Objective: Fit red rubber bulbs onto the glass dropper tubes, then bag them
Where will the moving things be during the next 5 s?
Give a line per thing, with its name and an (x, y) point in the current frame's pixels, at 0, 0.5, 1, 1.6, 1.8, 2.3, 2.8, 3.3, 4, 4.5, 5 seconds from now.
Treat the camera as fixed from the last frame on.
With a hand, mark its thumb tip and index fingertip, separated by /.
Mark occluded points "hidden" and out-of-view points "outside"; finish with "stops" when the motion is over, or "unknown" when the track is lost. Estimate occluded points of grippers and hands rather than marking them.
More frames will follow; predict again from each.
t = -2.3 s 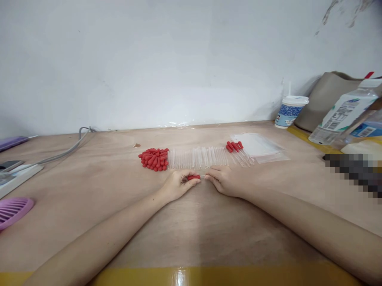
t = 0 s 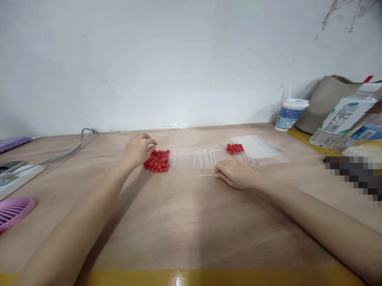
red rubber bulb: hidden (156, 152) (192, 172) (192, 173) (192, 173) (194, 172) (194, 172) (195, 177) (195, 175) (196, 178) (195, 178)
left hand: (155, 146)/(157, 146) (155, 150)/(156, 152) (187, 169)/(189, 172) (196, 175)/(197, 174) (197, 174)/(198, 173) (199, 174)/(199, 173) (200, 174)/(200, 174) (203, 179)/(202, 179) (201, 178)/(201, 175) (203, 181)/(204, 177) (202, 181)/(205, 177)
right hand: (218, 175)/(220, 176) (212, 177)/(215, 177) (214, 171)/(216, 172) (214, 173)/(212, 174) (214, 174)/(212, 175) (213, 175)/(212, 176) (212, 176)/(212, 179) (212, 175)/(210, 177) (213, 174)/(213, 178) (210, 176)/(215, 184) (209, 177)/(213, 186)

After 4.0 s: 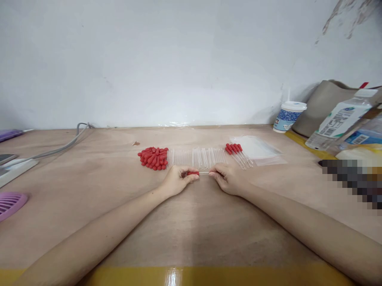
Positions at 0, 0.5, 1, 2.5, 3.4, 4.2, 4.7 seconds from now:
red rubber bulb: hidden hidden hidden hidden (167, 153) (194, 171) (195, 170)
glass dropper tube: hidden hidden hidden (226, 158) (219, 155) (208, 170) (207, 170)
left hand: (199, 177)/(199, 174) (201, 179)/(202, 175) (200, 180)/(203, 176) (191, 173)/(192, 173) (171, 154)/(169, 156) (197, 172)/(197, 174) (198, 173)/(200, 174)
right hand: (211, 173)/(211, 177) (208, 175)/(213, 183) (207, 176)/(211, 185) (230, 161)/(231, 165) (224, 162)/(215, 157) (214, 172)/(211, 172) (212, 174)/(207, 174)

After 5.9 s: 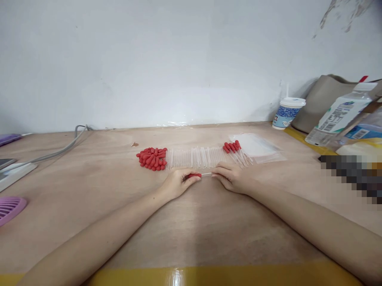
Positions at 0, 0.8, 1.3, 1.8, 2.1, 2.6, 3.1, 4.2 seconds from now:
red rubber bulb: (195, 176) (194, 177) (194, 176) (233, 140) (237, 143) stops
glass dropper tube: (208, 174) (206, 177) (203, 176) (241, 149) (244, 154) hidden hidden hidden
glass dropper tube: hidden hidden hidden hidden hidden (225, 157) (226, 157) (203, 176)
left hand: (200, 177)/(202, 176) (200, 180)/(200, 179) (196, 170)/(198, 176) (198, 178)/(199, 171) (198, 178)/(199, 174) (198, 179)/(199, 174) (198, 179)/(199, 175) (171, 154)/(168, 156)
right hand: (216, 176)/(211, 175) (207, 177)/(212, 183) (205, 177)/(207, 182) (240, 146)/(240, 145) (237, 152)/(238, 151) (228, 156)/(230, 161) (227, 156)/(229, 157) (207, 182)/(212, 176)

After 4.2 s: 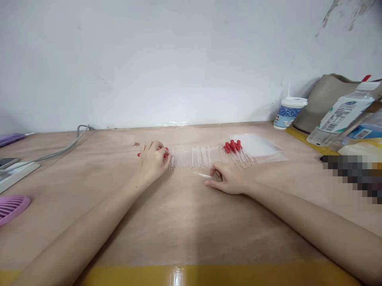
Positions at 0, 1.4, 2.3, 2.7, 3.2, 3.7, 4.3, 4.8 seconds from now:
red rubber bulb: (166, 154) (193, 170) (197, 176) (196, 175) (193, 177) (192, 173) (192, 177) (193, 178)
left hand: (172, 154)/(169, 156) (196, 171)/(197, 172) (198, 178)/(202, 179) (199, 177)/(201, 178) (200, 178)/(201, 178) (200, 177)/(199, 172) (201, 181)/(202, 180) (200, 180)/(204, 179)
right hand: (208, 182)/(213, 176) (215, 173)/(211, 174) (214, 173)/(209, 176) (214, 172)/(208, 174) (212, 175)/(209, 179) (212, 175)/(208, 173) (211, 177)/(209, 179) (206, 177)/(209, 186)

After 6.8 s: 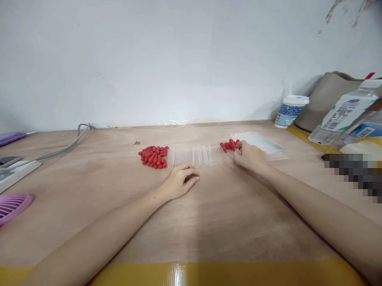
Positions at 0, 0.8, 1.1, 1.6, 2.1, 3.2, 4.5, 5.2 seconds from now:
glass dropper tube: hidden hidden hidden (225, 155) (224, 151) (213, 159) (209, 168) (208, 174)
right hand: (237, 152)/(238, 148) (231, 150)/(236, 146) (230, 152)/(232, 151) (226, 154)/(228, 157) (226, 153)/(228, 155) (220, 163)/(214, 161) (214, 171)/(210, 172) (214, 175)/(209, 177)

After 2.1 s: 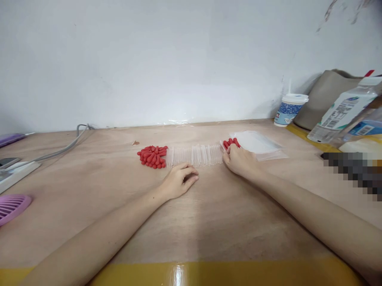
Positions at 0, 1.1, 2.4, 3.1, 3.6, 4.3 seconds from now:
glass dropper tube: (223, 150) (212, 158) (208, 168) (207, 173) (209, 170) (209, 173)
right hand: (225, 152)/(227, 154) (219, 162)/(213, 160) (213, 171)/(209, 172) (213, 174)/(208, 176) (214, 171)/(209, 170) (213, 174)/(210, 175)

